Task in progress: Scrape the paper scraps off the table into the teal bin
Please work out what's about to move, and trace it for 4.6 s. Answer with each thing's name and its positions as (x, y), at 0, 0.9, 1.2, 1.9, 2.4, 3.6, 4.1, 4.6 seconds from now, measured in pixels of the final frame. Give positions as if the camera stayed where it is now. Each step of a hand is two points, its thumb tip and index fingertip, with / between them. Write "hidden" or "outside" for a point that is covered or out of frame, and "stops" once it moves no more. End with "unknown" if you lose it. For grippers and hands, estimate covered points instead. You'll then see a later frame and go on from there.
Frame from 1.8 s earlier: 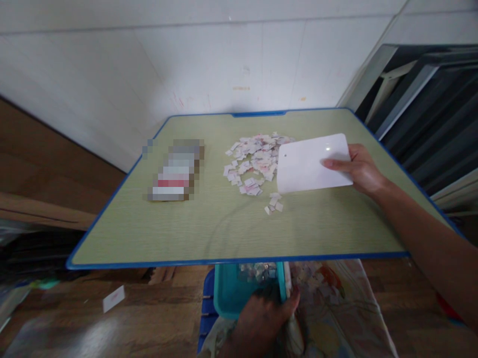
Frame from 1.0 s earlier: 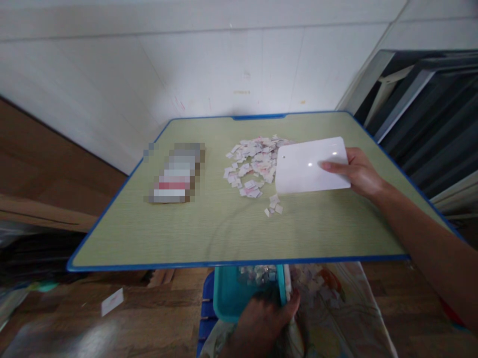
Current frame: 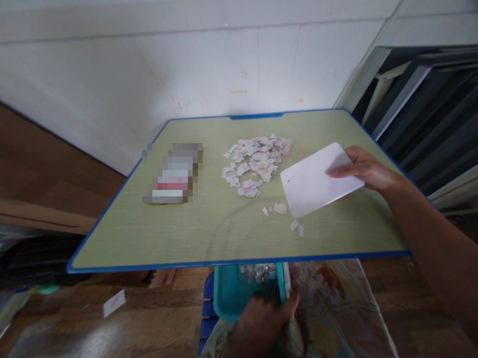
white plastic scraper card: (320, 180) (323, 194) (321, 197) (324, 187) (321, 191) (319, 184) (321, 194) (327, 207)
white paper scrap: (282, 209) (282, 209) (282, 209) (282, 209) (282, 209) (293, 225) (309, 243) hidden
white paper scrap: (294, 225) (294, 224) (294, 224) (294, 224) (304, 237) hidden hidden hidden
white paper scrap: (301, 231) (306, 244) (306, 244) hidden hidden hidden hidden hidden
right hand: (330, 174)/(327, 171) (334, 184)/(327, 184) (332, 188)/(324, 186) (336, 181)/(327, 180) (331, 183)/(326, 183) (327, 177)/(321, 175) (330, 186)/(325, 185) (337, 192)/(328, 193)

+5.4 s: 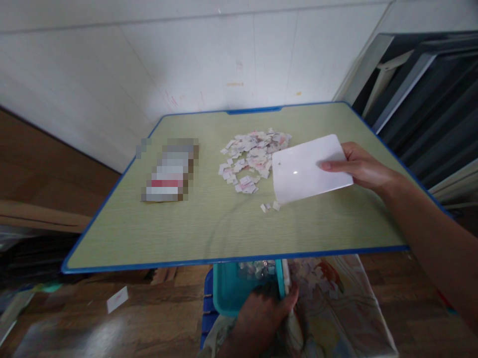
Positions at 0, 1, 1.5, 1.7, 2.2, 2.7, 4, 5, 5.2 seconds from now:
white plastic scraper card: (311, 169) (325, 202) (314, 166) (306, 165) (307, 169) (309, 170) (323, 202) (311, 179) (299, 171)
white paper scrap: (269, 206) (269, 206) (269, 206) (269, 206) (272, 210) (277, 208) (318, 249) hidden hidden
white paper scrap: (276, 206) (318, 255) hidden hidden hidden hidden hidden hidden hidden
right hand: (323, 168)/(316, 166) (336, 191)/(330, 193) (325, 165)/(320, 161) (318, 165)/(312, 162) (318, 168)/(311, 165) (320, 168)/(313, 167) (333, 189)/(326, 190) (325, 175)/(315, 170) (316, 171)/(306, 166)

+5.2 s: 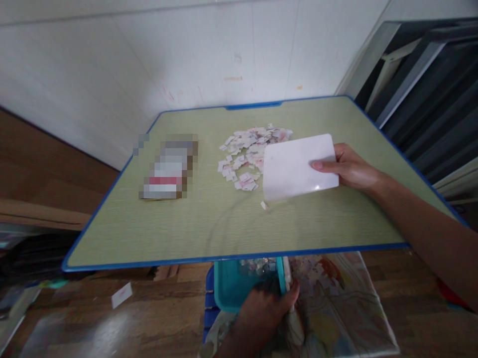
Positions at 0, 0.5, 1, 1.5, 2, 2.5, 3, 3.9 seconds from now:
white plastic scraper card: (300, 167) (295, 171) (321, 170) (330, 197) (334, 207) (324, 195) (301, 172) (285, 209)
narrow white paper scrap: (264, 205) (263, 206) (297, 212) (326, 249) (337, 261) hidden hidden hidden
right hand: (317, 166)/(307, 162) (310, 173)/(300, 167) (333, 166)/(326, 166) (342, 187)/(333, 188) (345, 192)/(336, 194) (336, 184)/(327, 185) (314, 171)/(306, 169) (304, 206)/(290, 202)

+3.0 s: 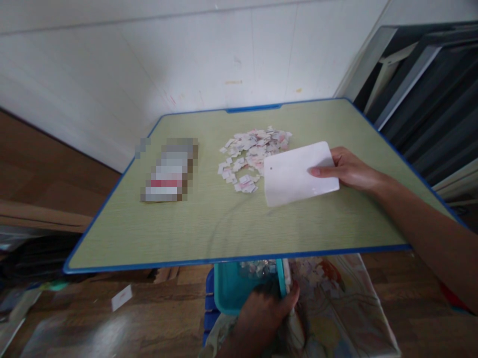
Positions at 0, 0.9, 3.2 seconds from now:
white plastic scraper card: (300, 174) (284, 211) (293, 168)
right hand: (314, 173)/(306, 171) (304, 208)/(290, 204) (307, 169)/(300, 166)

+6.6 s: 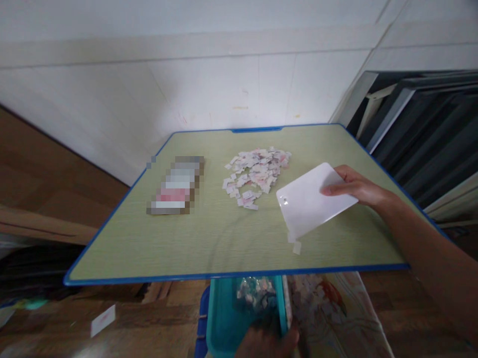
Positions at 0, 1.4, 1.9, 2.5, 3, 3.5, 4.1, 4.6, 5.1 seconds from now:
white plastic scraper card: (315, 201) (323, 215) (321, 219) (322, 214) (325, 224) (306, 218) (291, 202) (289, 214) (287, 224)
white paper scrap: (297, 248) (311, 271) (311, 271) (311, 271) hidden hidden hidden hidden hidden
white paper scrap: (292, 237) (318, 263) (319, 265) (319, 263) (328, 277) hidden hidden hidden hidden
left hand: (286, 336)/(297, 324) (282, 345)/(293, 329) (284, 347)/(294, 328) (282, 347)/(294, 328) (281, 346)/(294, 328) (284, 346)/(295, 329) stops
right hand: (324, 193)/(319, 192) (333, 203)/(325, 201) (331, 207)/(327, 207) (331, 205)/(327, 205) (335, 209)/(325, 209) (321, 210)/(310, 208) (307, 202)/(296, 200) (305, 215)/(295, 211) (304, 221)/(291, 217)

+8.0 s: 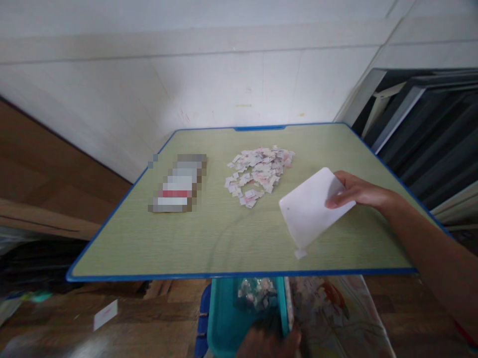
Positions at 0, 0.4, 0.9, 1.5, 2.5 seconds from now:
white plastic scraper card: (316, 207) (322, 216) (328, 225) (321, 215) (298, 178)
white paper scrap: (300, 254) (314, 265) (328, 275) hidden hidden
right hand: (330, 206)/(317, 197) (337, 212)/(327, 206) (345, 217)/(332, 211) (338, 211)/(323, 202) (311, 184)/(304, 178)

